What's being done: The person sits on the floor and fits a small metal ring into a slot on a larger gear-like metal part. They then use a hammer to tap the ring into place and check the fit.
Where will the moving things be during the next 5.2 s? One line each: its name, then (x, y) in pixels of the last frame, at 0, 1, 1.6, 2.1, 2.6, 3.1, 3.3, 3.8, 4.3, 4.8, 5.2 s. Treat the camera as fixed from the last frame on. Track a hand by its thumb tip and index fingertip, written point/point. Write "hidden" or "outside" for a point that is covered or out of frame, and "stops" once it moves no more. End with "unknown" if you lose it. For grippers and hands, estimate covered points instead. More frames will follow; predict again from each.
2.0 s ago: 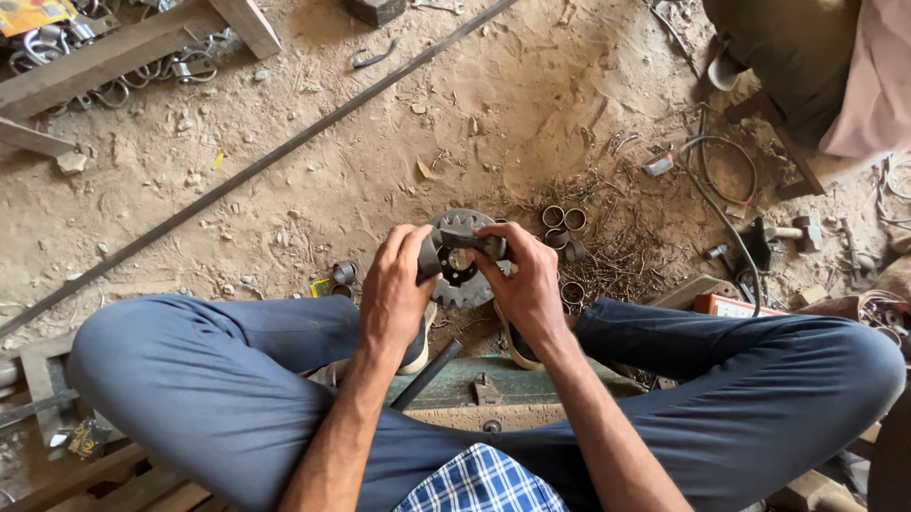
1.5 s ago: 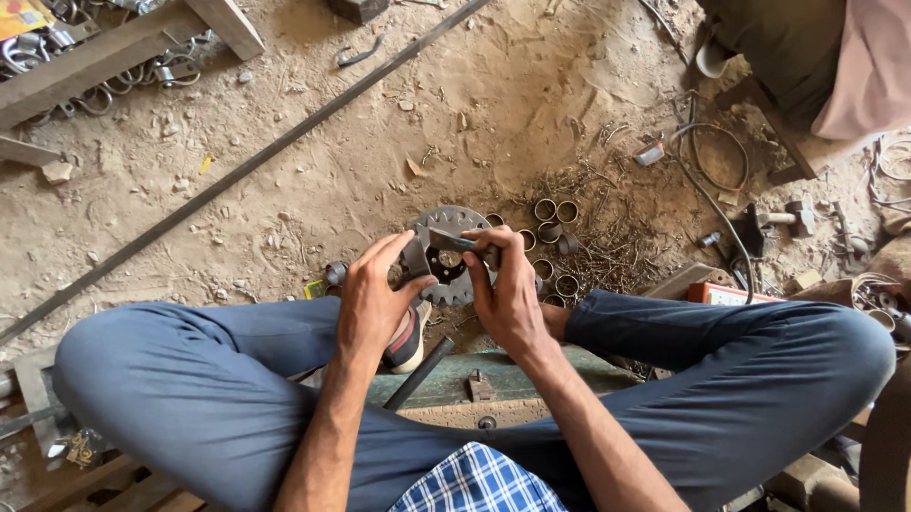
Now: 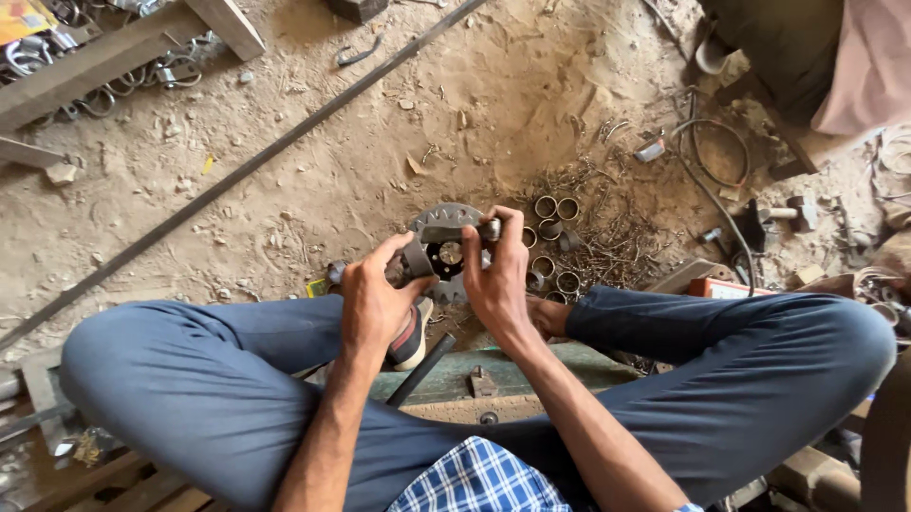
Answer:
short metal ring: (413, 259) (417, 242) (419, 239) (417, 237) (417, 240) (414, 243) (413, 245) (418, 243) (421, 235) (419, 243) (398, 248)
metal hand file with handle: (461, 232) (452, 251) (479, 235) (458, 219) (451, 213) (447, 215) (447, 215) (493, 242) (485, 236) (477, 237) (458, 251)
left hand: (433, 278)/(410, 232) (431, 262)/(408, 215) (432, 261)/(410, 213) (426, 262)/(417, 210) (422, 267)/(414, 213) (419, 268)/(413, 214) (420, 268)/(413, 215) (427, 266)/(412, 219) (434, 247)/(420, 204) (434, 266)/(428, 221) (415, 268)/(390, 229)
right hand: (465, 226)/(483, 218) (449, 263)/(476, 258) (476, 242)/(504, 214) (457, 221)/(474, 188) (450, 219)/(460, 183) (448, 216)/(458, 184) (446, 217)/(457, 185) (501, 234)/(522, 208) (493, 236)/(508, 213) (486, 238)/(501, 215) (470, 258)/(478, 251)

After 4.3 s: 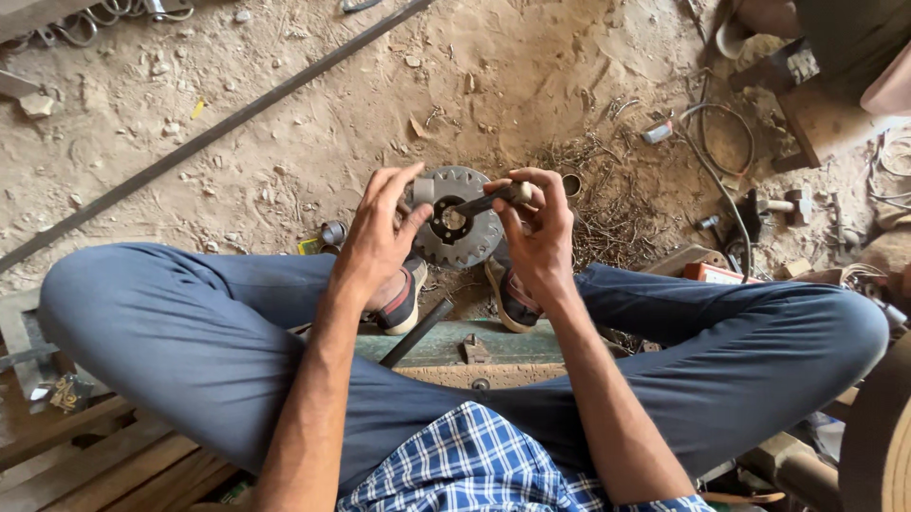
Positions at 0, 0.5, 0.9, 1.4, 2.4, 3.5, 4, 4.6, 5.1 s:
short metal ring: (423, 193) (420, 203) (398, 207) (395, 209) (393, 210) (398, 207) (399, 204) (402, 204) (412, 205)
metal hand file with handle: (490, 199) (481, 199) (462, 210) (436, 216) (439, 204) (463, 217) (476, 209) (484, 213) (504, 200)
left hand: (435, 207)/(424, 161) (434, 228)/(431, 180) (414, 228)/(391, 186) (415, 231)/(392, 193) (411, 229)/(386, 202) (416, 229)/(397, 175) (423, 226)/(392, 184) (425, 226)/(399, 183) (434, 231)/(413, 180)
right hand: (498, 199)/(516, 176) (490, 201)/(508, 177) (474, 219)/(483, 211) (455, 230)/(449, 230) (462, 223)/(450, 223) (464, 221)/(469, 197) (478, 212)/(481, 191) (486, 211)/(500, 181) (498, 206)/(503, 170)

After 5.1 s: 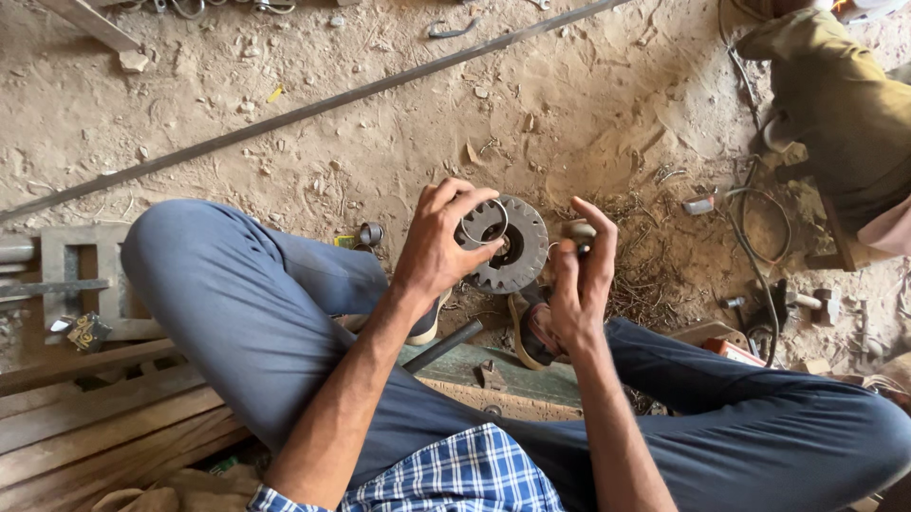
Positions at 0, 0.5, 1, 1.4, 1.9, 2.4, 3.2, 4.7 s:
short metal ring: (483, 219) (516, 234) (515, 245) (494, 237) (503, 230) (499, 234) (498, 233) (483, 221)
metal hand file with handle: (576, 233) (537, 262) (529, 267) (524, 257) (560, 256) (536, 264) (548, 260) (547, 257)
left hand: (497, 248)/(490, 196) (508, 267)/(521, 215) (498, 257)/(522, 222) (505, 258)/(515, 204) (510, 255)/(508, 199) (511, 259)/(515, 206) (496, 258)/(510, 206) (498, 240)/(489, 189)
right hand: (571, 238)/(581, 206) (509, 255)/(510, 241) (503, 257)/(508, 253) (507, 244)/(518, 240) (543, 243)/(543, 232) (517, 258)/(511, 243) (505, 250)/(544, 214) (520, 254)/(541, 210)

